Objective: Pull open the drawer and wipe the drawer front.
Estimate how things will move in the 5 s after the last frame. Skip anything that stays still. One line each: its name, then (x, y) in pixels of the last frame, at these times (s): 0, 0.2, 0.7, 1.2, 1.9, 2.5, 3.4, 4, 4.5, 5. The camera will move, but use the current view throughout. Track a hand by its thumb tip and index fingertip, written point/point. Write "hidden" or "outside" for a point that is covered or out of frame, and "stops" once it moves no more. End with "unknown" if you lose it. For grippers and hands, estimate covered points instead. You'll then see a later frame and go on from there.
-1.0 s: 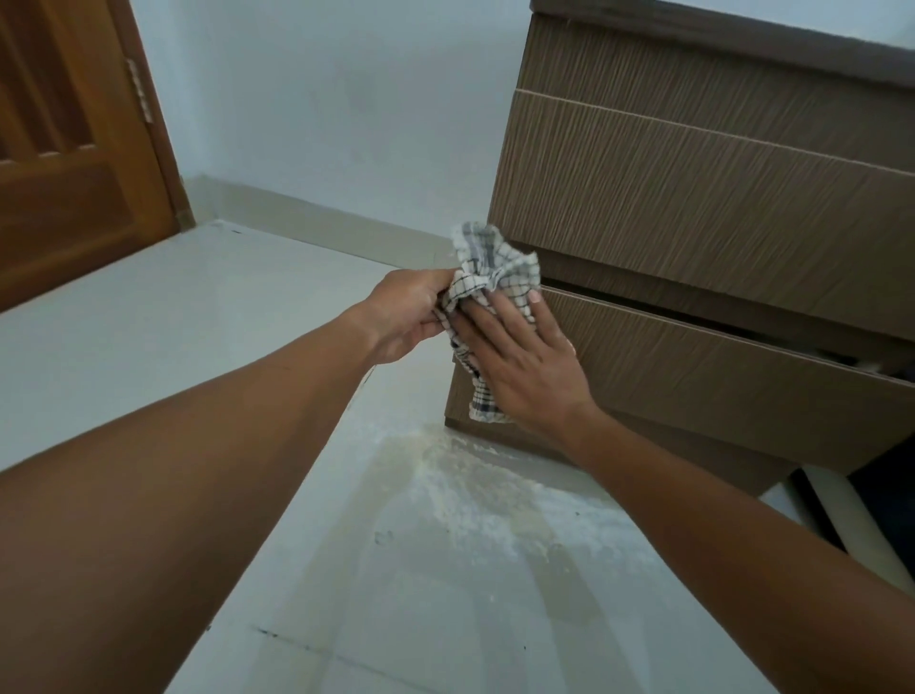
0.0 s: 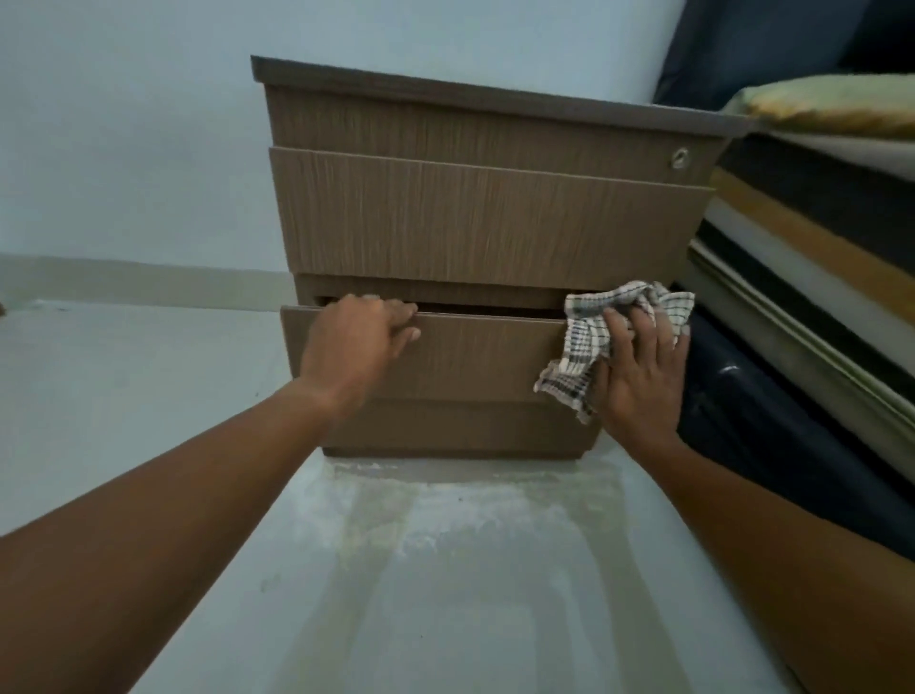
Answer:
checkered cloth: (608, 336) (640, 363) (501, 385) (586, 420) (580, 418) (664, 411) (603, 413) (517, 442) (461, 414) (376, 415)
brown wooden drawer: (457, 358) (460, 358) (467, 340) stops
left hand: (417, 319)/(416, 300) (472, 320)/(473, 311) (476, 304)/(480, 294) (438, 409)/(444, 394) (434, 404)/(446, 404) (469, 406)/(466, 414) (476, 405)/(479, 402) (460, 413)/(472, 403) (367, 399)/(377, 398) (309, 402)/(311, 391)
right hand: (600, 351)/(615, 310) (660, 359)/(664, 347) (503, 399)/(501, 384) (620, 424)/(604, 416) (545, 416)/(546, 415) (711, 421)/(697, 420) (615, 412)/(641, 420) (534, 438)/(550, 448) (428, 436)/(432, 398) (345, 420)/(331, 383)

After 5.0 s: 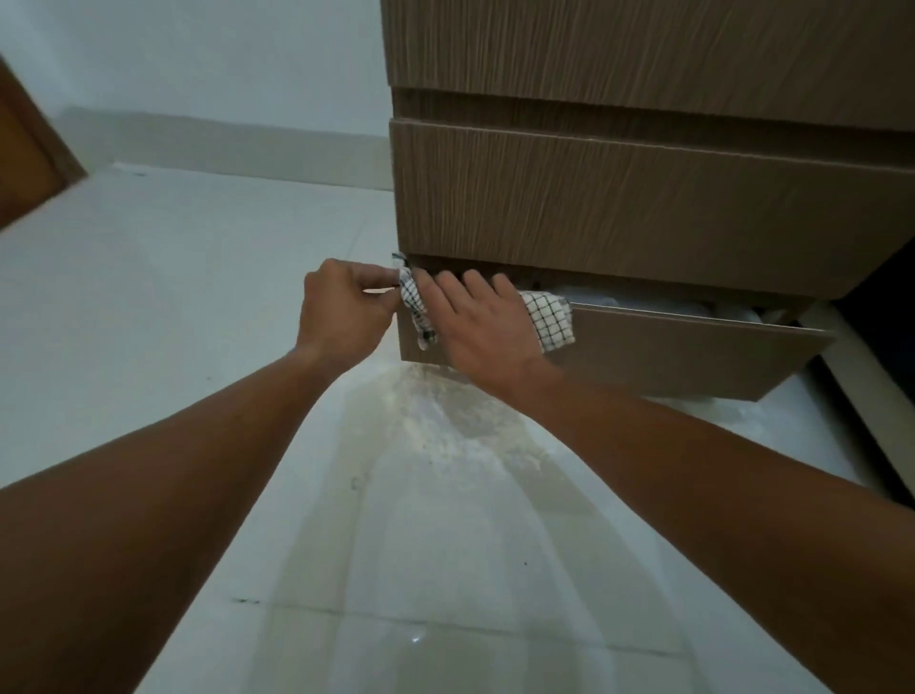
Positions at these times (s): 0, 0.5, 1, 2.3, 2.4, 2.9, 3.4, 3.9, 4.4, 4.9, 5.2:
checkered cloth: (483, 310) (471, 332) (556, 296) (521, 314) (518, 311) (759, 337) (746, 372) (528, 358) (518, 408) outside hidden
brown wooden drawer: (600, 351) (594, 336) (590, 328) (583, 327) (579, 328) (578, 329) (577, 327) (586, 331) stops
left hand: (404, 288)/(405, 274) (411, 279)/(409, 273) (410, 272)/(402, 268) (484, 301)/(477, 298) (480, 305)/(479, 296) (500, 306)/(501, 284) (547, 327)/(563, 276) (441, 314)/(456, 274) (455, 340)/(465, 287) outside outside
right hand: (446, 314)/(429, 267) (472, 373)/(428, 348) (542, 331)/(505, 288) (550, 341)/(517, 287) (549, 334)/(508, 285) (759, 359)/(747, 333) (728, 377)/(752, 382) (526, 349)/(565, 366) (481, 394)/(506, 392) outside unknown

